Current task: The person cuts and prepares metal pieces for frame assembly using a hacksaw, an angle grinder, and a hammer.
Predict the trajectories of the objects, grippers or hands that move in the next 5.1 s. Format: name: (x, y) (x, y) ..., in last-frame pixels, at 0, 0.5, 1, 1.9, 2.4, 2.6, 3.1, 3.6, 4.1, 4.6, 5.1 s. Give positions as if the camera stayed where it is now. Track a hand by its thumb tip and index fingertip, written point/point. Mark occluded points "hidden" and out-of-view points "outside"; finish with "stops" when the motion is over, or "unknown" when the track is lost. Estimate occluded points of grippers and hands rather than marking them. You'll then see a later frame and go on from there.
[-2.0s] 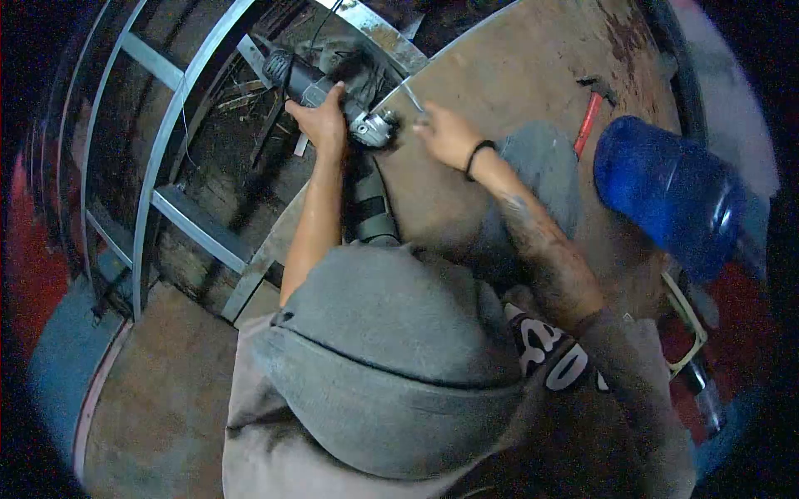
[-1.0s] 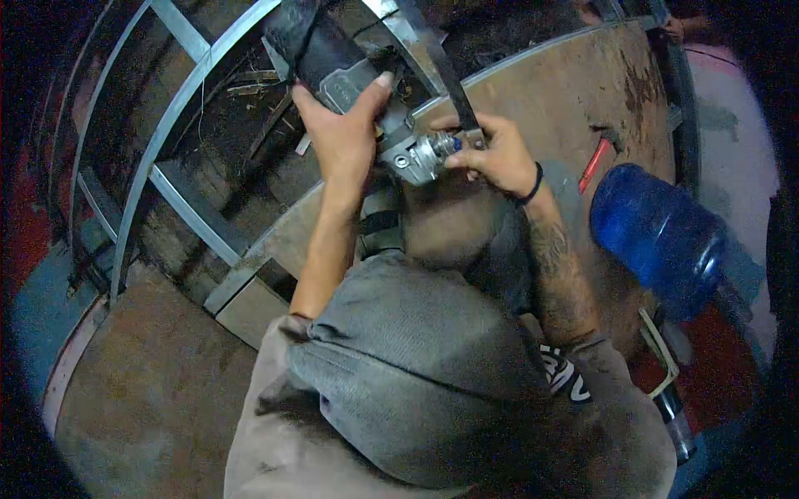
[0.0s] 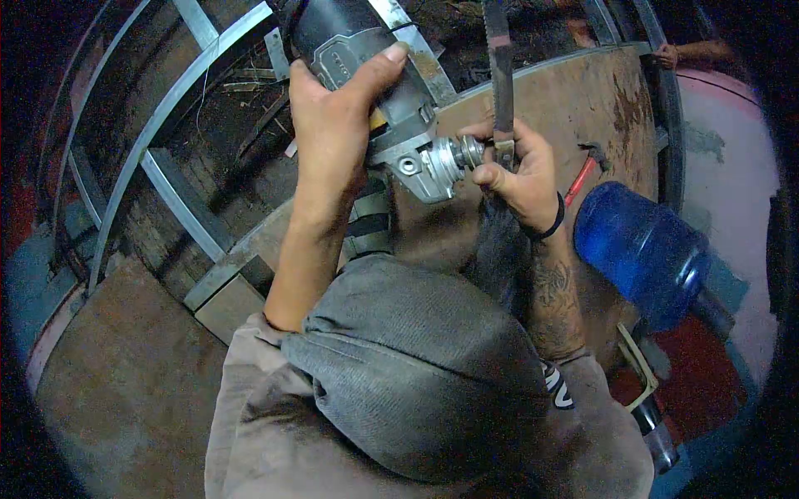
gray angle grinder: (377, 85) (385, 101) (396, 113) (356, 97) (356, 102) (358, 96) (362, 92) (358, 95) (355, 100) (362, 91) (358, 94)
hacksaw blade: (502, 70) (515, 66) (512, 64) (423, 148) (433, 161) (409, 128) (400, 109) (413, 132) (433, 162) (433, 167) (437, 176)
left hand: (398, 53)/(367, 47) (399, 62)/(394, 64) (400, 75)/(411, 81) (372, 100)/(326, 96) (370, 101)/(332, 100) (376, 98)/(332, 93) (377, 96)/(329, 89) (373, 98)/(326, 88) (371, 99)/(325, 94) (379, 97)/(327, 85) (376, 99)/(323, 86)
right hand: (470, 176)/(468, 125) (474, 171)/(471, 128) (481, 169)/(472, 120) (443, 191)/(447, 168) (455, 216)/(459, 199) (424, 168)/(429, 162) (420, 154)/(422, 149) (425, 175)/(436, 159) (452, 214)/(463, 207) (453, 219)/(461, 213) (454, 220)/(458, 222)

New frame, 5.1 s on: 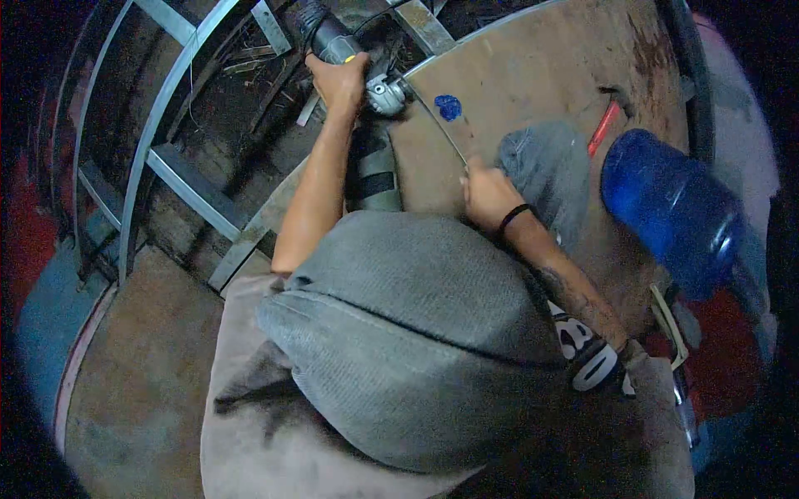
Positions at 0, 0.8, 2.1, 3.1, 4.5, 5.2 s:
hacksaw blade: (439, 128) (434, 118) (439, 123) (403, 77) (438, 127) (442, 130)
right hand: (462, 175)/(468, 176) (462, 167)/(463, 153) (456, 175)/(457, 167) (421, 128)/(424, 129) (455, 181)/(456, 171) (442, 186)/(439, 177)

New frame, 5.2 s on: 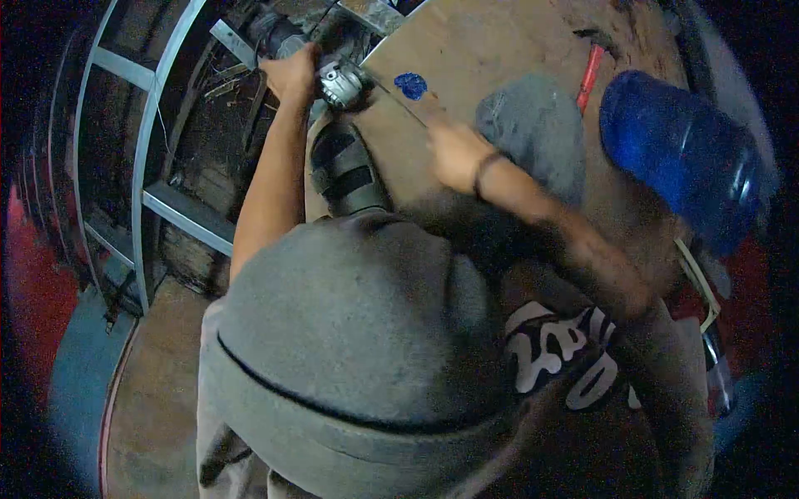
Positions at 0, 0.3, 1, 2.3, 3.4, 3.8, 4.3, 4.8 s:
gray angle grinder: (302, 56) (300, 54) (298, 54) (307, 53) (301, 47) (303, 65) (251, 45) (213, 64)
hacksaw blade: (397, 100) (357, 64) (343, 53) (392, 102) (382, 58) outside outside outside
left hand: (313, 47)/(261, 67) (316, 46)/(262, 62) (312, 44)/(260, 61) (318, 45)/(264, 61) (318, 42)/(260, 49) (302, 56)/(276, 65) (244, 27)/(232, 31) (188, 43)/(202, 49)
right hand: (410, 159)/(409, 151) (390, 113)/(394, 108) (377, 108)/(379, 89) (422, 154)/(424, 129) (396, 98)/(405, 94) (478, 28)/(500, 24) (412, 54)/outside (322, 109)/(282, 52)

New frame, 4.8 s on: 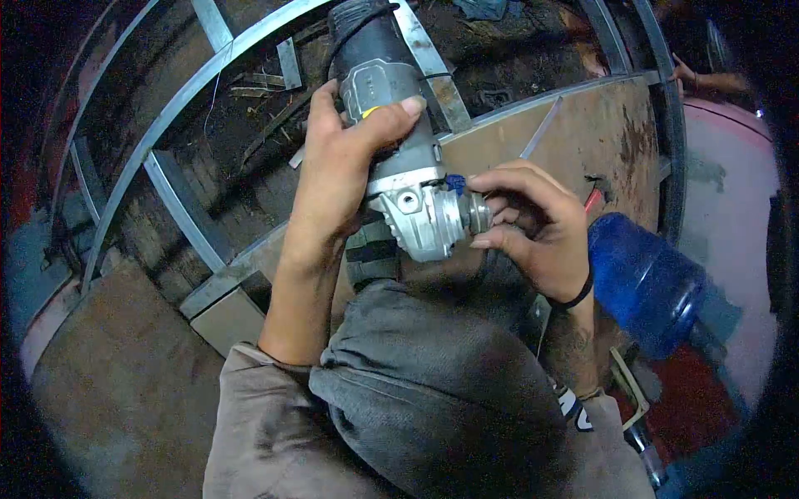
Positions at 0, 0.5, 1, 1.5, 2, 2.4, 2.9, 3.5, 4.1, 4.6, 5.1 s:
gray angle grinder: (391, 127) (378, 125) (382, 152) (395, 188) (410, 200) (409, 201) (414, 202) (407, 171) (407, 161) (400, 160) (403, 156)
left hand: (415, 109)/(363, 88) (402, 103)/(364, 83) (381, 119)/(383, 117) (382, 141)/(404, 150) (387, 157)/(418, 165) (386, 159)/(422, 166) (395, 158)/(436, 165) (377, 150)/(429, 153) (374, 147)/(440, 129) (360, 152)/(433, 131) (375, 153)/(423, 123)
right hand: (475, 238)/(476, 183) (472, 247)/(470, 187) (453, 241)/(447, 193) (457, 206)/(449, 175) (467, 193)/(446, 170) (460, 182)/(443, 167) unknown

